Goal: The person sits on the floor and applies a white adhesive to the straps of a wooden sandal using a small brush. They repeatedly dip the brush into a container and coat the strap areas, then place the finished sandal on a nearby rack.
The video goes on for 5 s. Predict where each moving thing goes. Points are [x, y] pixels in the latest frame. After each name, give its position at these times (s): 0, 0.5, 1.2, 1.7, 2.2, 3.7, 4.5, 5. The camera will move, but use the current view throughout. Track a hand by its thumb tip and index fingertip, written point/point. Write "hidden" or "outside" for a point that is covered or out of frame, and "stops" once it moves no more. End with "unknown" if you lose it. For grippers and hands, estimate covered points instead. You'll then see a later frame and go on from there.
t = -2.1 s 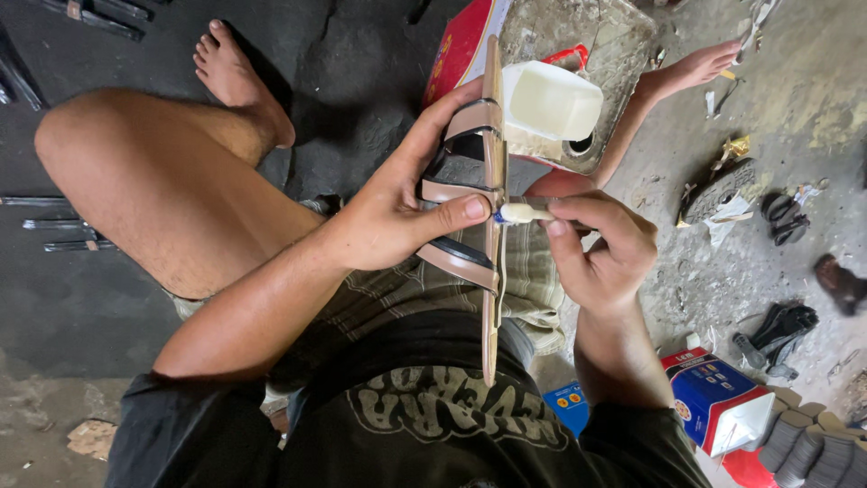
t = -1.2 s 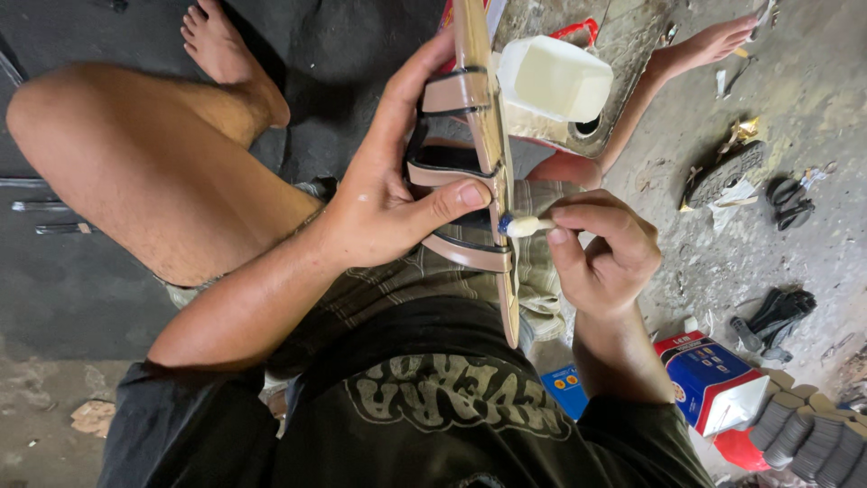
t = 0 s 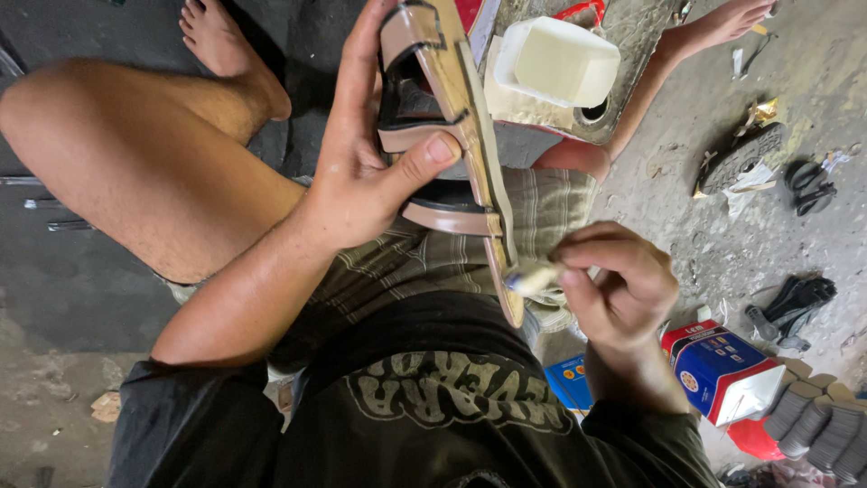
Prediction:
small blue and white glue brush: [545, 277] [645, 237] [630, 73] [570, 199] [547, 217] [568, 202] [586, 164] [571, 171]
wooden sandal with pinkish-brown straps: [467, 149] [519, 130] [477, 76] [506, 93] [508, 104] [526, 187] [522, 199] [511, 211]
left hand: [454, 149]/[381, 14] [497, 194]/[481, 44] [477, 143]/[455, 71] [480, 171]/[487, 197] [489, 175]/[500, 198] [511, 230]/[529, 142] [502, 238]/[533, 131] [499, 230]/[528, 111]
right hand: [565, 262]/[571, 247] [562, 197]/[594, 197] [590, 71]/[585, 61] [591, 210]/[591, 192] [558, 222]/[558, 210] [570, 211]/[579, 194] [599, 172]/[609, 155] [586, 173]/[597, 157]

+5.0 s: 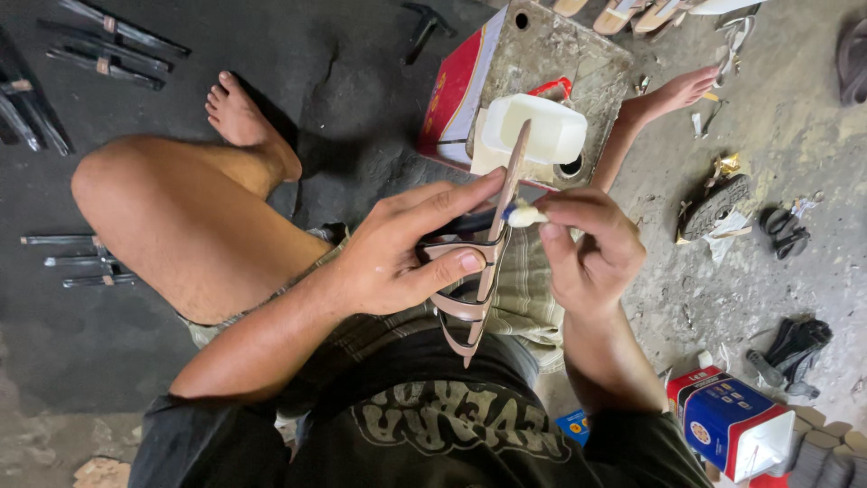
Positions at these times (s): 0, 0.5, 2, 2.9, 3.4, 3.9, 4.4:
small blue and white glue brush: [538, 217] [530, 219] [564, 130] [537, 251] [521, 270] [522, 255] [520, 288]
wooden sandal with pinkish-brown straps: [488, 247] [477, 252] [471, 268] [477, 209] [468, 205] [476, 219] [469, 210]
left hand: [480, 263]/[495, 171] [472, 249]/[483, 163] [454, 203]/[480, 144] [473, 271]/[443, 118] [471, 264]/[437, 110] [476, 280]/[453, 127] [471, 262]/[438, 114]
right hand: [550, 218]/[557, 205] [539, 221]/[547, 210] [570, 158]/[570, 143] [555, 251]/[552, 239] [532, 265]/[535, 255] [541, 255]/[543, 243] [531, 280]/[533, 269]

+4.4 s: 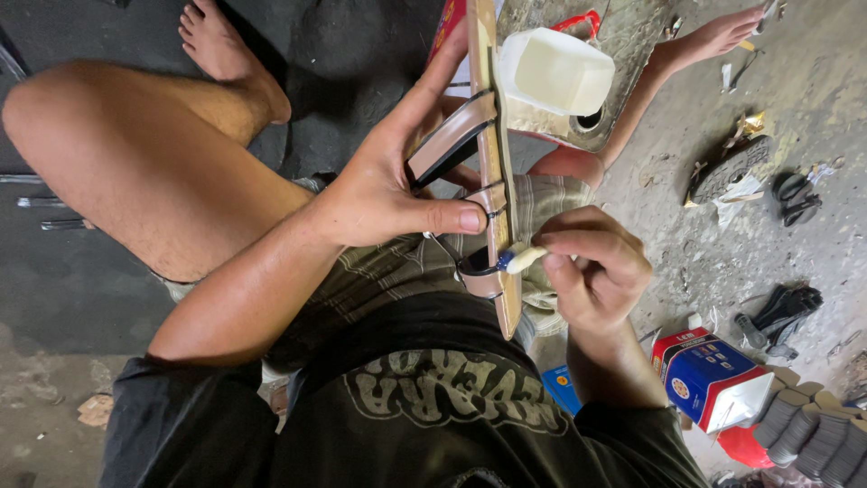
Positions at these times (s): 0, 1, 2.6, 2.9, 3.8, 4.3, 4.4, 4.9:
small blue and white glue brush: [534, 255] [518, 311] hidden hidden [598, 87] [590, 117] [599, 154] [524, 169]
wooden sandal with pinkish-brown straps: [485, 163] [447, 268] hidden hidden hidden hidden hidden hidden
wooden sandal with pinkish-brown straps: hidden hidden hidden outside [413, 101] [439, 100] [450, 99] [500, 110]
left hand: [484, 226]/[452, 37] [458, 135]/[504, 175] [395, 62]/[442, 74] [428, 72]/[452, 61] [370, 116]/[371, 4] [450, 157]/[401, 31] [462, 171]/[414, 43] [486, 200]/[490, 160]
right hand: [548, 246]/[551, 234] [513, 277]/[555, 265] outside outside [604, 111]/[608, 94] [612, 138]/[609, 122] [616, 166]/[612, 149] [536, 202]/[541, 183]

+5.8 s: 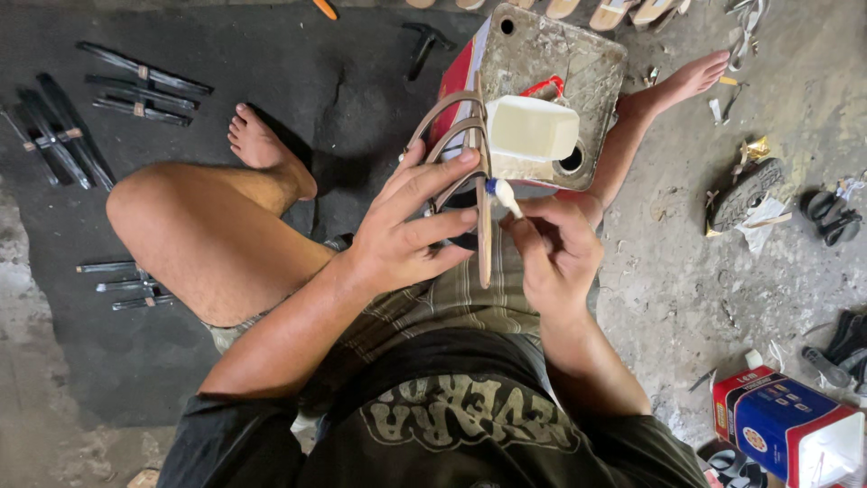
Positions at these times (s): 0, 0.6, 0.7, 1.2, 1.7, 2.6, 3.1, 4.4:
small blue and white glue brush: [512, 203] [518, 218] [518, 230] [517, 228] [525, 209] [513, 209] [527, 198] [511, 231]
wooden sandal with pinkish-brown straps: [475, 176] [481, 194] [478, 201] [477, 207] [477, 221] [454, 258] [470, 252] [464, 260]
left hand: [476, 247]/[469, 207] [477, 263]/[477, 200] [475, 260]/[471, 193] [481, 262]/[470, 170] [480, 270]/[481, 173] [442, 252]/[447, 177] [466, 247]/[482, 175] [456, 210]/[473, 153]
right hand: [524, 226]/[527, 214] [530, 226]/[531, 216] [524, 238]/[527, 225] [524, 238]/[530, 224] [533, 223]/[540, 207] [520, 225]/[526, 208] [528, 207]/[536, 195] [526, 230]/[526, 217]

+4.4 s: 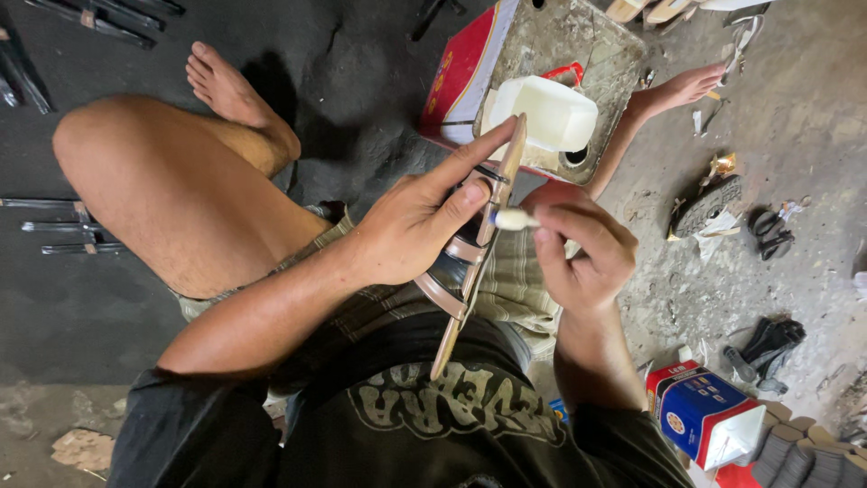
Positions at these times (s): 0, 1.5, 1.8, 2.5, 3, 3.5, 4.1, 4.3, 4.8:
small blue and white glue brush: [527, 221] [554, 158] [475, 274] [632, 157] [527, 200] [527, 221] [528, 226] [532, 245] [529, 264]
wooden sandal with pinkish-brown straps: [475, 247] [469, 260] [449, 191] [475, 192] [489, 224] [488, 214] [488, 206] [484, 192] [474, 183]
left hand: [478, 193]/[498, 132] [469, 194]/[506, 141] [409, 113]/[435, 66] [453, 174]/[445, 67] [486, 219]/[480, 110] [487, 209]/[474, 103] [487, 212]/[465, 100] [482, 221]/[448, 100] [473, 223]/[421, 96]
right hand: [543, 223]/[545, 209] [568, 179]/[573, 164] [500, 271]/[498, 264] [589, 148]/[593, 142] [540, 212]/[546, 201] [546, 229]/[550, 215] [543, 229]/[548, 217] [544, 243]/[552, 233] [538, 261]/[544, 251]

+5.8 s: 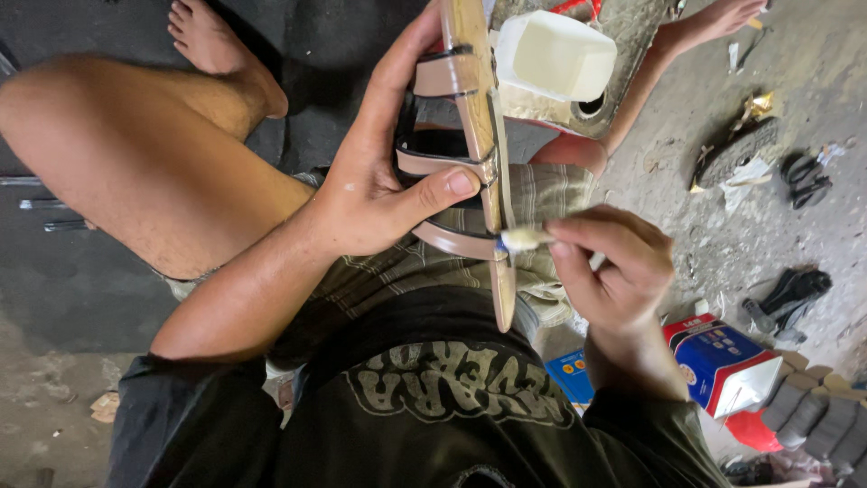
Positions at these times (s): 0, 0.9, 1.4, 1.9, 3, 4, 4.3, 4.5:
small blue and white glue brush: [535, 237] [651, 208] [624, 58] [604, 144] [543, 202] [692, 257] [663, 311] [690, 310]
wooden sandal with pinkish-brown straps: [474, 152] [514, 102] [455, 59] [499, 76] [509, 78] [522, 117] [543, 149] [541, 147]
left hand: [474, 183]/[418, 31] [488, 180]/[508, 63] [455, 112]/[416, 8] [480, 167]/[468, 155] [479, 168]/[499, 165] [505, 195]/[528, 229] [512, 230]/[527, 256] [505, 234]/[530, 254]
right hand: [556, 233]/[561, 220] [580, 163]/[607, 162] [581, 52]/[575, 37] [620, 150]/[614, 135] [549, 216]/[558, 196] [626, 240]/[648, 190] [583, 257]/[572, 246] [590, 262]/[562, 269]

